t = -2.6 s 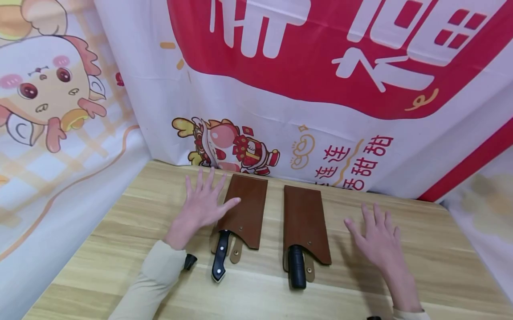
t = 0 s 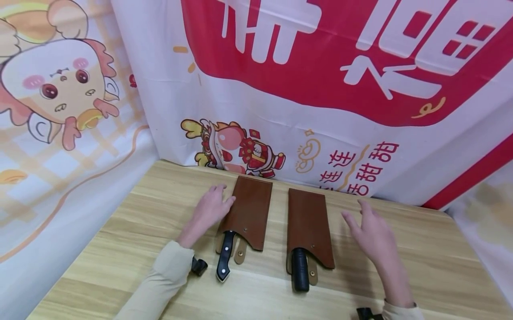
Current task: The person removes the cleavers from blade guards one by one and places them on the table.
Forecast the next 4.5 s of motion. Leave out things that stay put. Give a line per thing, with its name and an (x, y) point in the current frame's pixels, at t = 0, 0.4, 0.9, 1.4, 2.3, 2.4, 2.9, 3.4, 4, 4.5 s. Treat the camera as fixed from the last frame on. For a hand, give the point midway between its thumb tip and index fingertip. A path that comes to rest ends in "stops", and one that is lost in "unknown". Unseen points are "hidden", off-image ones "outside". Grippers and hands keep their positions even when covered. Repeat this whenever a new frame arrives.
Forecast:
silver cleaver with riveted black handle: (225, 255) (225, 255) (225, 255) (225, 255) (230, 257) (232, 257) (241, 259) (257, 246) (264, 220) (271, 214)
brown leather blade guard: (248, 212) (248, 212) (248, 212) (248, 212) (250, 213) (250, 213) (250, 213) (252, 198) (244, 182) (240, 178)
left hand: (227, 191) (227, 194) (228, 197) (230, 200) (233, 208) (233, 209) (234, 209) (237, 198) (231, 185) (228, 181)
right hand: (347, 204) (337, 203) (325, 201) (313, 200) (292, 203) (292, 203) (290, 205) (286, 206) (271, 218) (270, 227)

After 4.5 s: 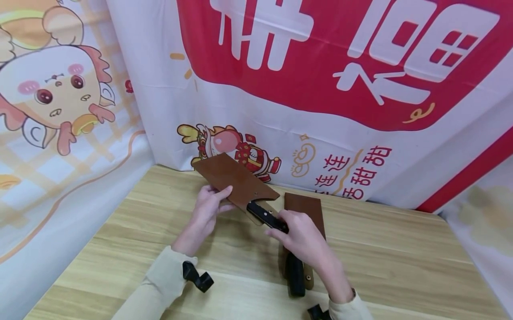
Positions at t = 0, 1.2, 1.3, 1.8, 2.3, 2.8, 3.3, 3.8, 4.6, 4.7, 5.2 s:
silver cleaver with riveted black handle: (267, 217) (280, 202) (280, 202) (281, 199) (286, 197) (277, 203) (268, 218) (262, 215) (263, 207) (264, 207) (272, 202)
brown leather blade guard: (236, 182) (231, 179) (231, 179) (223, 176) (215, 172) (211, 170) (214, 169) (207, 165) (187, 161) (185, 161) (181, 161)
left hand: (224, 185) (223, 184) (221, 183) (213, 179) (206, 175) (202, 173) (204, 173) (195, 169) (177, 165) stops
right hand: (266, 230) (281, 204) (282, 205) (291, 202) (302, 197) (296, 206) (282, 227) (281, 236) (292, 237) (295, 237) (308, 238)

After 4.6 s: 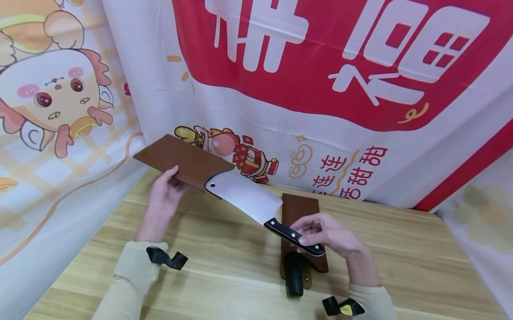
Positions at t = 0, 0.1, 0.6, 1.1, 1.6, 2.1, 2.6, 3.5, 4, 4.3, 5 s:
silver cleaver with riveted black handle: (261, 208) (262, 208) (270, 203) (274, 189) (282, 183) (281, 184) (279, 190) (271, 200) (267, 207) (264, 213) (259, 219)
brown leather blade guard: (184, 163) (182, 162) (179, 163) (197, 168) (208, 175) (220, 182) (225, 190) (222, 197) (218, 202) (217, 205) (217, 207)
left hand: (175, 166) (173, 165) (172, 166) (180, 167) (192, 171) (206, 178) (213, 185) (212, 189) (211, 192) (210, 194) (209, 197)
right hand: (290, 238) (292, 238) (306, 238) (303, 228) (296, 225) (285, 230) (275, 231) (262, 234) (257, 240) (256, 242) (252, 248)

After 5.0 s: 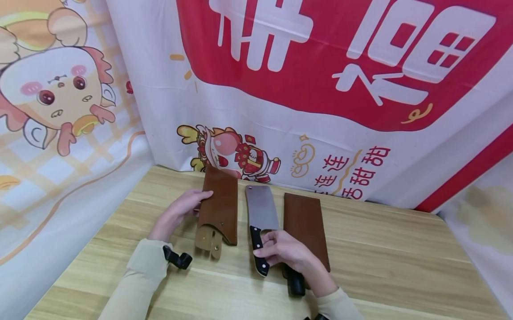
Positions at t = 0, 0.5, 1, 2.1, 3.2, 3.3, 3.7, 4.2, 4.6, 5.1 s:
silver cleaver with riveted black handle: (261, 219) (261, 222) (260, 224) (265, 226) (276, 227) stops
brown leather blade guard: (219, 207) (223, 210) (226, 211) (230, 213) (236, 215) stops
left hand: (211, 197) (213, 195) (214, 197) (213, 199) (215, 192) (216, 190) (223, 188) (231, 189) (243, 191) (260, 196)
right hand: (255, 248) (249, 253) (244, 259) (245, 261) (285, 220) (289, 220) (304, 223) (316, 225) stops

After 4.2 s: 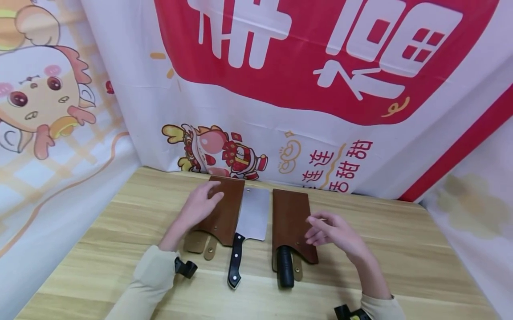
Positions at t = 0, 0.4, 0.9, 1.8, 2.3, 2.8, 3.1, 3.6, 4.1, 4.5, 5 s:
black cleaver with round black handle: (285, 267) (285, 267) (285, 267) (285, 267) (285, 267) (285, 267) (287, 268) (285, 266) (288, 252) (291, 245) (301, 230)
brown leather blade guard: (292, 223) (292, 223) (292, 223) (292, 223) (292, 223) (292, 223) (297, 220) (295, 217) (293, 201) (279, 192) (273, 189)
left hand: (218, 187) (230, 189) (247, 193) (278, 207) (278, 210) (277, 214) (277, 216) (279, 224) (279, 206) (270, 191) (256, 183)
right hand: (303, 220) (304, 220) (306, 220) (295, 229) (283, 248) (282, 257) (280, 261) (280, 261) (281, 248) (284, 239) (294, 226)

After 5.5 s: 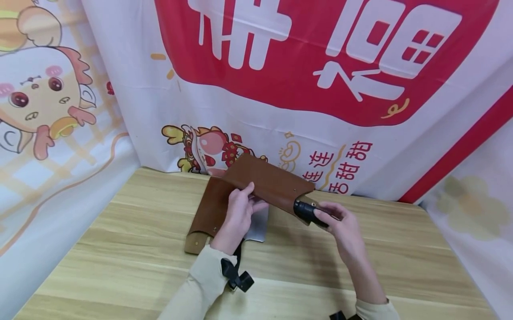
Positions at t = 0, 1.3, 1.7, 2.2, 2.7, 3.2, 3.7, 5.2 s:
black cleaver with round black handle: (309, 212) (316, 204) (319, 203) (324, 197) (325, 199) (316, 206) (309, 216) (302, 221)
brown leather blade guard: (269, 183) (266, 180) (268, 180) (257, 174) (260, 181) (253, 179) (253, 181) (242, 177)
left hand: (248, 181) (225, 174) (222, 173) (212, 172) (232, 182) (224, 178) (223, 176) (215, 171)
right hand: (312, 207) (326, 202) (329, 200) (346, 198) (346, 199) (333, 206) (319, 218) (309, 241)

